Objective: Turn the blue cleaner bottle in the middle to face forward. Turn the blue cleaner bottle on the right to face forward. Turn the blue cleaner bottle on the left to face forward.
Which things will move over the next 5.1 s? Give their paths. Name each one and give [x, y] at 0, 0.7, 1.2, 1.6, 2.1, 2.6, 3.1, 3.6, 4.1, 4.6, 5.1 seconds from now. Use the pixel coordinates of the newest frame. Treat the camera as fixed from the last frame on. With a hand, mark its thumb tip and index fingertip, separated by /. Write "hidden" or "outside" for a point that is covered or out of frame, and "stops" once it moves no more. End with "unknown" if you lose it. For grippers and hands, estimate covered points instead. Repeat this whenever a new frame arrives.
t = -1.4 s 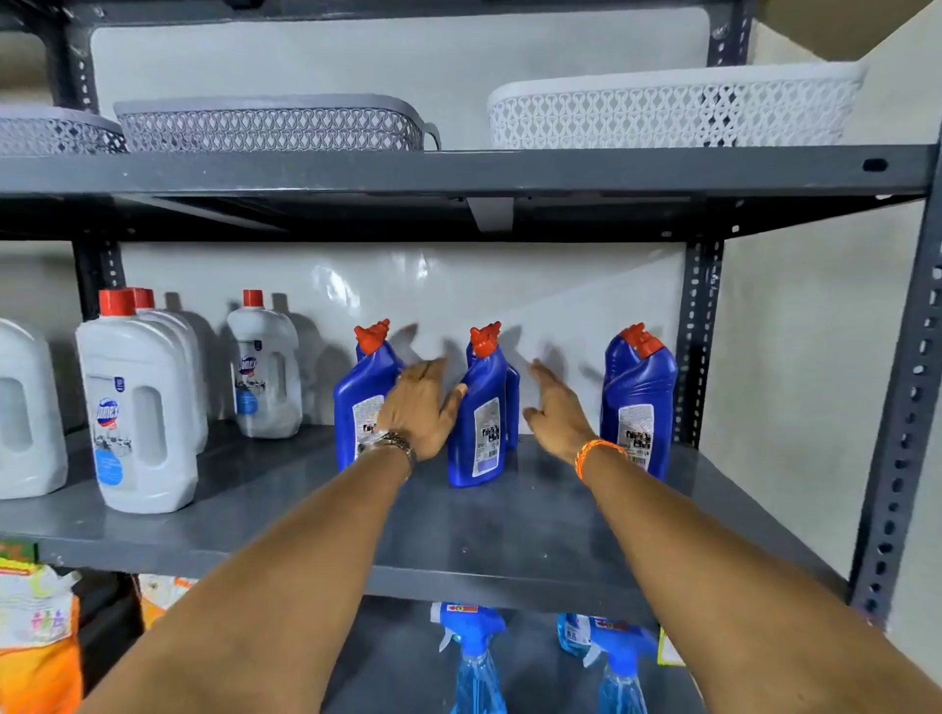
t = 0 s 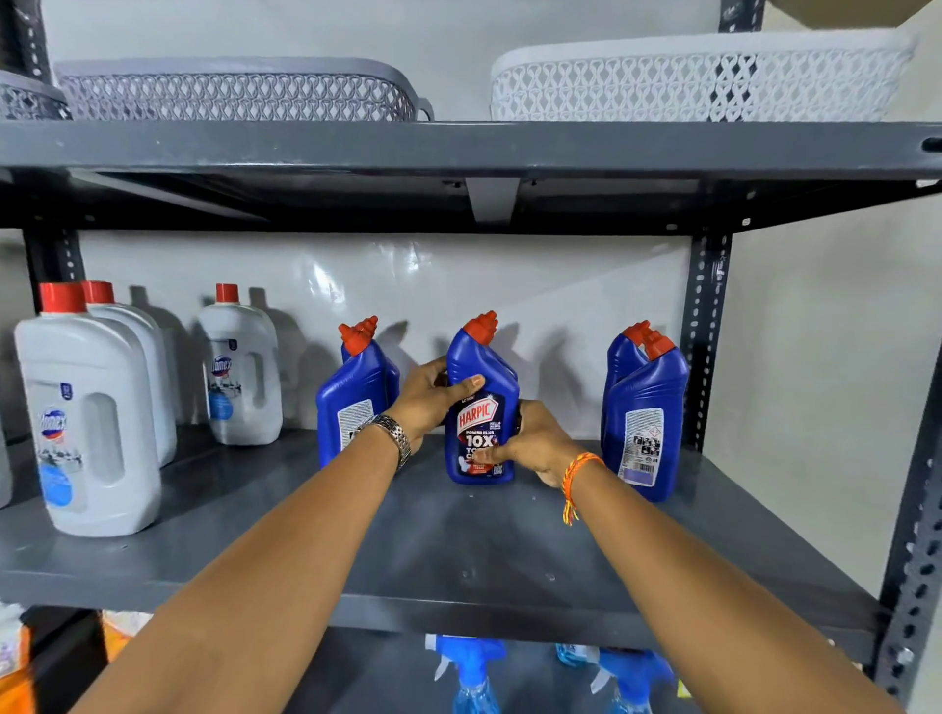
blue Harpic cleaner bottle: [648, 421] [640, 416] [643, 409] [646, 357] [656, 417] [670, 421] [650, 423] stops
blue Harpic cleaner bottle: [353, 408] [353, 408] [353, 408] [353, 408] [353, 408] [353, 408] [359, 417] [333, 352] [336, 407] [342, 412] [315, 448]
left hand: [480, 381]/[474, 370] [509, 382]/[512, 360] [636, 386]/[633, 387] [699, 331]/[657, 339] [672, 391]/[669, 384] [565, 391]/[552, 354] [349, 405]/[343, 405] [349, 322]/[339, 338] [325, 377]/[337, 382] [326, 439]/[327, 415] [289, 480]/[299, 449]
right hand: [475, 465]/[486, 423] [619, 443]/[668, 411] [650, 445]/[651, 428] [642, 436]/[670, 396] [652, 468]/[660, 429] [675, 439]/[728, 387] [361, 460]/[379, 430] [320, 418]/[360, 383] [342, 455]/[366, 418] [345, 445]/[361, 430] [314, 491]/[341, 465]

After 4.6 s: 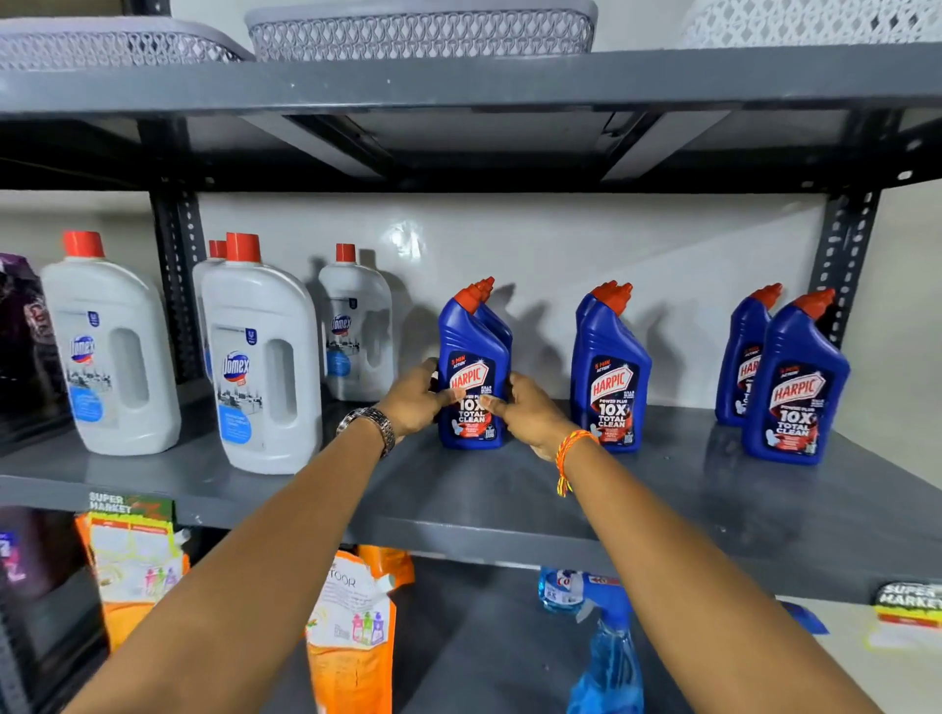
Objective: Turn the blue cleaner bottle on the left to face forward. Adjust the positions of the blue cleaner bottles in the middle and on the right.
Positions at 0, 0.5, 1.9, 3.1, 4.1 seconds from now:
blue Harpic cleaner bottle: [609, 377] [609, 377] [643, 423] [668, 432] [668, 432]
blue Harpic cleaner bottle: [795, 386] [795, 386] [795, 386] [827, 424] [872, 436]
blue Harpic cleaner bottle: [473, 372] [469, 403] [471, 415] stops
left hand: [462, 397]/[455, 376] [450, 432]/[451, 404] [624, 486]/[607, 433] [831, 482]/[799, 425] [880, 497]/[826, 436]
right hand: [478, 404]/[486, 391] [475, 444]/[488, 422] [662, 447]/[667, 424] [869, 419]/[825, 421] [925, 435]/[877, 430]

